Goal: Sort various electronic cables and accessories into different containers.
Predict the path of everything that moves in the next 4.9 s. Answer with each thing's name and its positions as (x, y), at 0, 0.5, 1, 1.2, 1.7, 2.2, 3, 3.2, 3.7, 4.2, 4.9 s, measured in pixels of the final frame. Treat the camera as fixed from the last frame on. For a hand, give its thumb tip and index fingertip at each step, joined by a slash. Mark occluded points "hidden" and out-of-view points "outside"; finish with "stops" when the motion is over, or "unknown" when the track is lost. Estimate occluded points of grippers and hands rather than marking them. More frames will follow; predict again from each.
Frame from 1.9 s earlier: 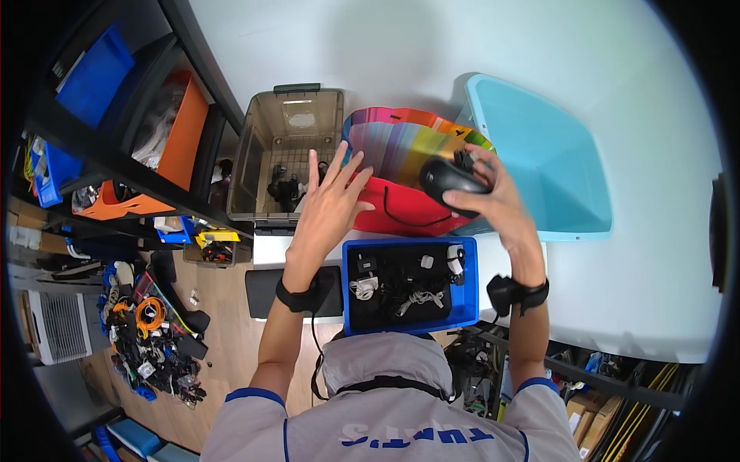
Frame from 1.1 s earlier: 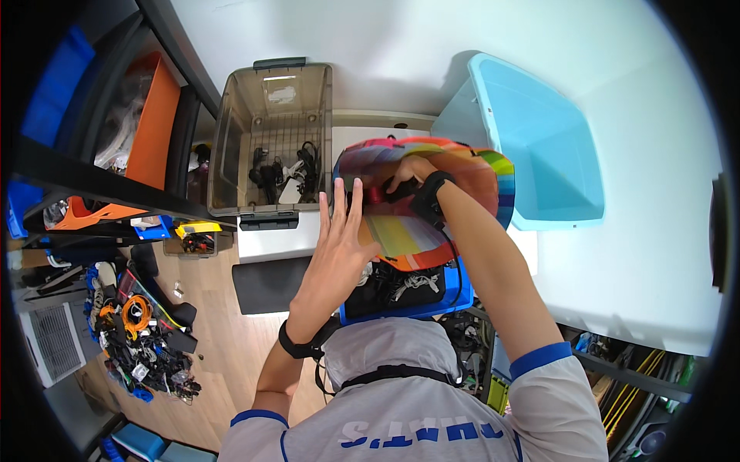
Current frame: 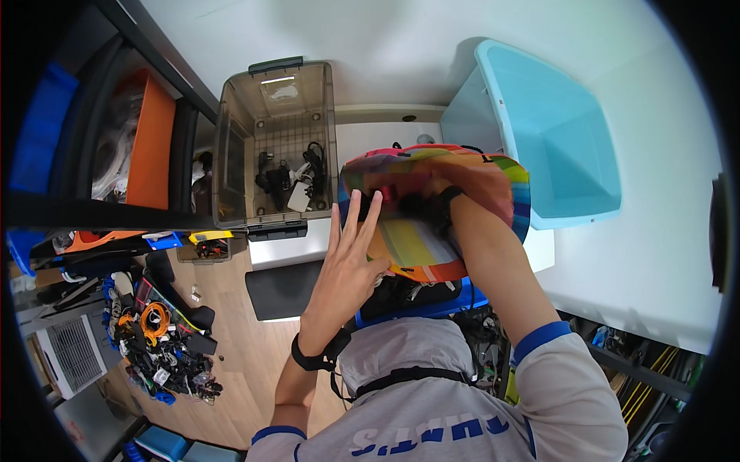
black computer mouse: (413, 206) (435, 212) hidden hidden hidden hidden hidden hidden hidden hidden hidden
red paper bag with rainbow-striped lining: (430, 211) (427, 182) (422, 169) stops
coiled black power cord: (401, 286) (401, 286) (401, 286) (401, 286) (401, 286) (386, 279) (394, 283) (421, 305) (491, 336) (467, 328) (260, 200)
left hand: (379, 271)/(379, 266) (385, 227)/(390, 217) (371, 228)/(364, 191) (386, 262)/(381, 232) (401, 300)/(391, 285) (399, 292)/(390, 283) (401, 296)/(384, 280) (423, 315)/(408, 290) (481, 357)/(457, 317) (452, 361)/(443, 340) (252, 215)/(242, 199)
right hand: (396, 188)/(400, 187) (435, 155)/(439, 152) (544, 249)/(540, 214) (551, 284)/(551, 260) (529, 310)/(528, 291) (521, 309)/(521, 290) (502, 316)/(504, 296) (496, 320)/(497, 296) (489, 349)/(481, 325) (456, 347)/(461, 325) (354, 314)/(361, 288)

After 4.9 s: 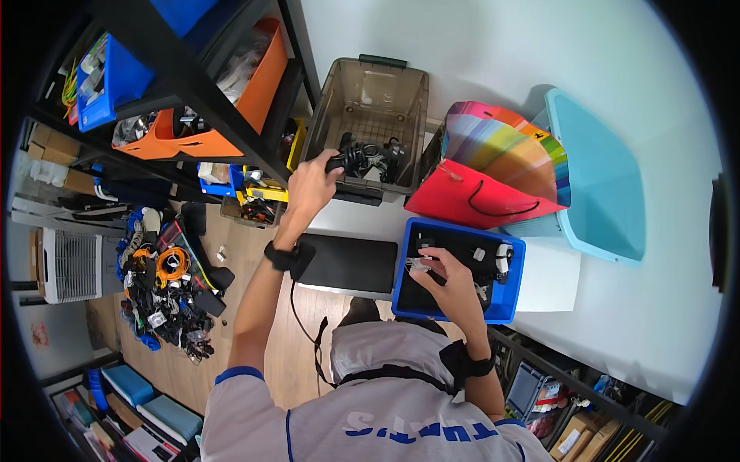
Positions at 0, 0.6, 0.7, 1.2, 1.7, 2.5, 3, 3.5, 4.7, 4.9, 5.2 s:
thick bundled black power cord: (446, 262) (446, 262) (446, 262) (446, 262) (446, 262) (469, 293) (491, 323) (383, 213) (359, 171) (359, 169) (367, 167)
left hand: (339, 171)/(333, 156) (341, 172)/(339, 169) (344, 172)/(341, 166) (423, 252)/(418, 246) (424, 290)/(415, 280) (455, 307)/(448, 308) (447, 311)/(457, 341) (321, 202)/(334, 204) (339, 174)/(337, 177) (338, 173)/(337, 175) (343, 152)/(343, 139)
right hand: (414, 273)/(424, 254) (411, 277)/(420, 260) (417, 281)/(427, 265) (490, 297)/(499, 287) (510, 318)/(515, 308) (504, 318)/(509, 293) (515, 336)/(514, 296) (410, 236)/(414, 202) (386, 182)/(388, 183) (386, 179)/(389, 177) (397, 185)/(392, 168)

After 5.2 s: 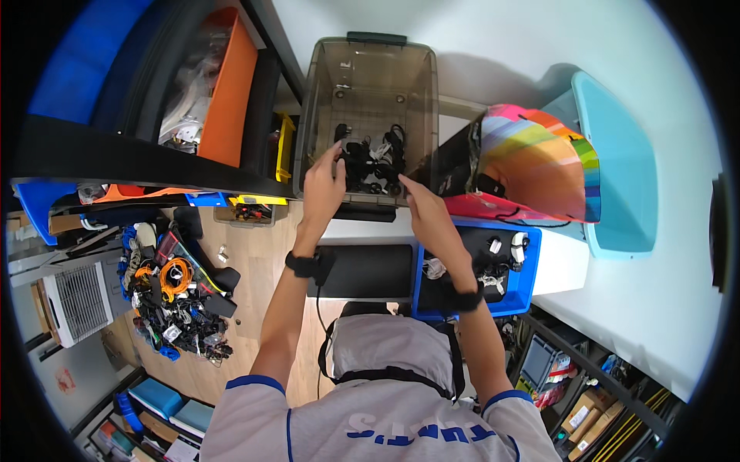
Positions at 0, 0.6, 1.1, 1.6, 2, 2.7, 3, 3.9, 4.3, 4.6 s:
knotted black power cord: (491, 267) (491, 267) (491, 267) (491, 267) (492, 266) (510, 314) (459, 293) (364, 146) (370, 148) (363, 146)
left hand: (341, 160)/(338, 142) (423, 274)/(420, 263) (472, 280)/(473, 260) (468, 265)/(468, 256) (477, 272)/(481, 267) (484, 320)/(478, 297) (410, 285)/(401, 254) (344, 124)/(339, 120) (350, 133)/(353, 130) (346, 136)/(341, 122)
right hand: (411, 197)/(404, 176) (521, 297)/(524, 282) (541, 298)/(545, 285) (497, 271)/(506, 251) (500, 267)/(510, 253) (528, 326)/(539, 295) (491, 315)/(498, 290) (382, 144)/(390, 139) (391, 145)/(398, 138) (373, 141)/(384, 132)

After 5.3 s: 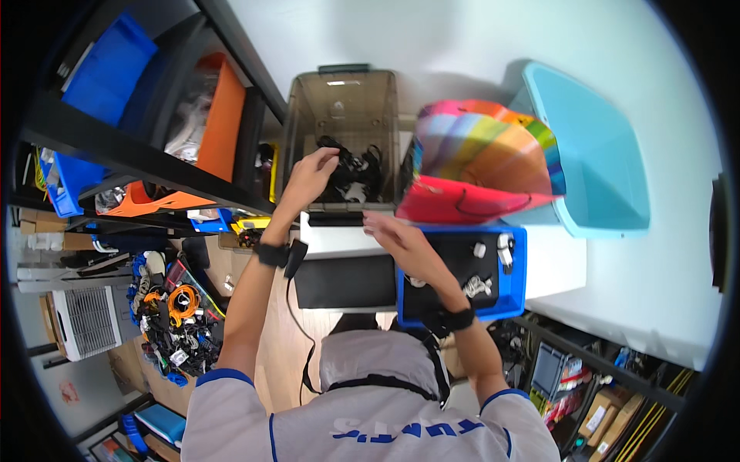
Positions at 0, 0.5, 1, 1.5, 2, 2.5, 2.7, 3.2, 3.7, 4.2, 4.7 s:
bundled white cable: (481, 285) (481, 285) (481, 285) (472, 293) (477, 299) (503, 310) (519, 314) (513, 326) (381, 268) (338, 228) (442, 244)
left hand: (336, 160)/(335, 150) (440, 291)/(437, 285) (445, 301)/(438, 291) (435, 291)/(433, 284) (456, 298)/(452, 295) (469, 303)/(471, 295) (475, 307)/(480, 294) (454, 321)/(457, 301) (356, 272)/(351, 250) (327, 248)/(315, 226) (385, 257)/(382, 242)
right hand: (375, 235)/(367, 213) (494, 295)/(501, 282) (470, 286)/(482, 268) (466, 289)/(474, 283) (471, 293)/(471, 294) (490, 312)/(489, 304) (502, 314)/(503, 301) (492, 316)/(497, 298) (405, 270)/(409, 253) (382, 244)/(397, 220) (446, 256)/(452, 240)

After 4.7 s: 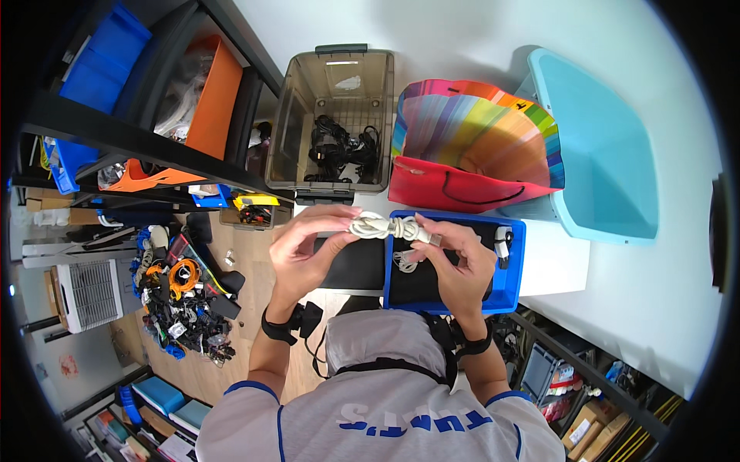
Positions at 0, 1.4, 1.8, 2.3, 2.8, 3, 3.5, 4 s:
bundled white cable: (391, 228) (569, 202) (627, 165) (558, 147) (533, 184) (537, 185) (541, 177) (541, 177)
left hand: (352, 238)/(346, 222) (513, 243)/(532, 195) (588, 183)/(577, 158) (567, 132)/(552, 123) (565, 132)/(558, 123) (564, 134)/(559, 124) (590, 138)/(583, 129) (501, 270)/(503, 251)
right hand: (420, 243)/(427, 225) (570, 232)/(576, 218) (618, 167)/(612, 161) (554, 145)/(560, 145) (526, 178)/(527, 184) (532, 180)/(534, 185) (572, 142)/(572, 147) (634, 203)/(635, 192)

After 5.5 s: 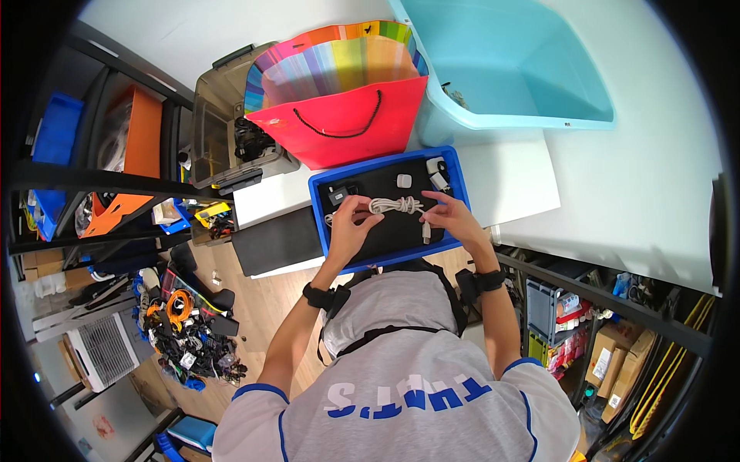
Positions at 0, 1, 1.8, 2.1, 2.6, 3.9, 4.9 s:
bundled gray USB cable: (397, 206) (337, 291) (420, 238) (530, 114) (497, 55) (490, 66) hidden
left hand: (378, 218)/(374, 207) (316, 298)/(315, 267) (391, 267)/(377, 225) (471, 136)/(457, 111) (474, 87)/(461, 81) (468, 88)/(463, 75) (342, 242)/(334, 234)
right hand: (427, 213)/(422, 201) (388, 260)/(378, 260) (455, 215)/(444, 207) (535, 112)/(520, 107) (476, 48)/(473, 51) (486, 58)/(485, 56) (456, 242)/(459, 218)

